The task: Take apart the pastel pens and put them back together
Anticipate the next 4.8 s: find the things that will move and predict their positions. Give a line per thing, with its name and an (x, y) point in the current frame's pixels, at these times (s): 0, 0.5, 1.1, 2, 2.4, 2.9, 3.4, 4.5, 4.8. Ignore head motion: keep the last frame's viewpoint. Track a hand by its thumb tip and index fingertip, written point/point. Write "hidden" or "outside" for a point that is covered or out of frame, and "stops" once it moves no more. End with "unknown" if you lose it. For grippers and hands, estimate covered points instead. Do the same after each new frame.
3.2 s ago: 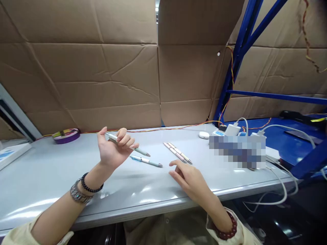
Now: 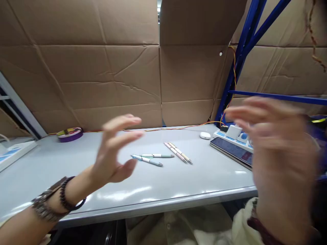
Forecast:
pastel pink pen: (175, 152) (172, 155) (164, 160) (160, 167) (160, 170) (159, 170) (157, 169) (155, 166) (155, 166)
silver cone pen tip: hidden hidden hidden hidden hidden hidden (169, 169) (180, 167) (174, 168)
left hand: (141, 142)/(134, 136) (161, 164)/(165, 156) (163, 167)/(165, 157) (164, 168)/(162, 169) (165, 171)/(164, 171) (166, 173)/(162, 173) (164, 170)/(169, 166) (157, 165)/(166, 168) (160, 166)/(168, 167)
right hand: (234, 132)/(221, 119) (187, 162)/(181, 159) (180, 164)/(175, 160) (169, 174)/(175, 176) (172, 170)/(176, 177) (172, 169)/(176, 180) (171, 170)/(170, 174) (180, 162)/(188, 177) (175, 165)/(181, 177)

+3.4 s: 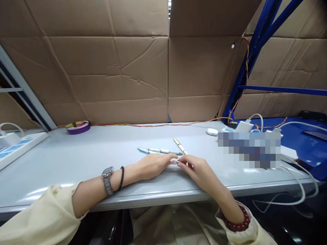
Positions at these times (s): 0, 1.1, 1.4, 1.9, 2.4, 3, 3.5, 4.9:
silver cone pen tip: (177, 162) (189, 160) (183, 161) (181, 161) (180, 161) (179, 161) (180, 162) (181, 159)
left hand: (172, 163)/(177, 159) (166, 157)/(174, 161) (168, 158)/(176, 160) (168, 160)/(176, 160) (172, 164)/(178, 162) (172, 163)/(176, 163) (171, 160)/(174, 160) (171, 163)/(174, 164)
right hand: (180, 163)/(178, 167) (190, 154)/(197, 170) (185, 158)/(190, 170) (183, 159)/(186, 170) (181, 160)/(183, 168) (180, 163)/(176, 162) (184, 164)/(178, 165) (184, 161)/(176, 156)

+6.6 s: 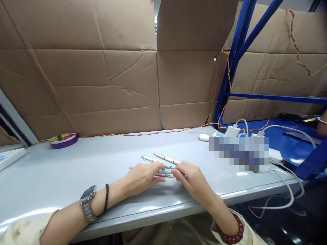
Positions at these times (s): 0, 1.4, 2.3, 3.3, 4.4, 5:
pastel green pen: (156, 162) (156, 162) (156, 162) (156, 162) (157, 167) (160, 169)
pastel blue pen: (156, 171) (155, 168) (148, 166) (154, 165) (148, 167) (148, 167)
silver cone pen tip: hidden (175, 168) (178, 172) (182, 176) stops
left hand: (165, 175)/(161, 172) (160, 170)/(164, 171) (152, 161)/(160, 163) (156, 164)/(160, 166) (165, 171)/(160, 175) (165, 172)/(166, 172)
right hand: (173, 170)/(178, 182) (177, 170)/(173, 171) (179, 167)/(186, 182) (181, 165)/(184, 179) (176, 170)/(182, 180) (176, 171)/(175, 174)

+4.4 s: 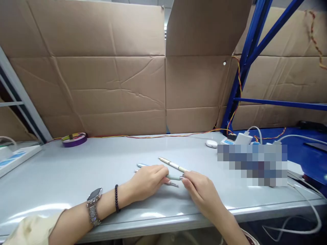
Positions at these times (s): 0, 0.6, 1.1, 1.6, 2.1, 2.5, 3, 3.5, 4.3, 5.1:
pastel green pen: (161, 173) (165, 176) (161, 177) (160, 176) (159, 176) (159, 176) (154, 165) (149, 153) (152, 169) (152, 169)
cream pen: (174, 165) (174, 165) (174, 165) (174, 165) (174, 165) (174, 165) (174, 165) (174, 165) (177, 165) (169, 173)
silver cone pen tip: hidden (182, 177) (182, 176) (182, 176) (183, 176) (182, 177) (183, 181) (184, 185) stops
left hand: (169, 177)/(164, 181) (169, 178)/(170, 178) (166, 179)/(176, 177) (165, 177)/(174, 174) (166, 177)/(176, 174) (165, 177)/(175, 175) (162, 174)/(172, 172) (149, 149)/(152, 150) (160, 163)/(166, 163) (168, 176)/(170, 173)
right hand: (181, 177)/(187, 189) (181, 178)/(180, 182) (183, 179)/(179, 176) (182, 178)/(178, 176) (183, 179)/(179, 176) (183, 180)/(179, 178) (189, 172)/(196, 190) (178, 183)/(189, 193) (195, 171)/(194, 175) (188, 176)/(186, 181)

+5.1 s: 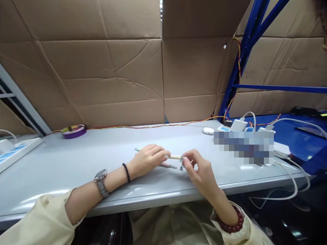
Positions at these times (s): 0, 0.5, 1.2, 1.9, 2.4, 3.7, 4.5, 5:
cream pen: (168, 157) (167, 164) (164, 159) (164, 163) (162, 160) (155, 155) (154, 158) (154, 160)
left hand: (167, 159)/(169, 157) (169, 166)/(169, 164) (168, 161)/(163, 163) (169, 166)/(171, 163) (168, 163)/(172, 160) (164, 157)/(166, 158) (164, 159)/(166, 159) (166, 159)/(166, 161)
right hand: (185, 158)/(183, 163) (182, 159)/(190, 174) (178, 161)/(180, 165) (179, 161)/(183, 175) (177, 163)/(175, 164) (189, 159)/(185, 159) (187, 157)/(182, 158) (184, 165)/(181, 164)

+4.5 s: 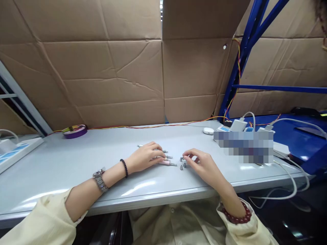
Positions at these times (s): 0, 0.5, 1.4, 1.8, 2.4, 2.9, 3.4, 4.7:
silver cone pen tip: (181, 167) (181, 168) (188, 152) hidden hidden hidden hidden hidden
left hand: (164, 159)/(166, 159) (166, 159)/(166, 160) (165, 161)/(167, 161) stops
right hand: (187, 157)/(182, 158) (184, 165)/(180, 164) (188, 155)/(186, 152) (184, 160)/(178, 157) (184, 161)/(179, 146) (179, 164)/(170, 155) (180, 162)/(175, 162) (190, 155)/(180, 152)

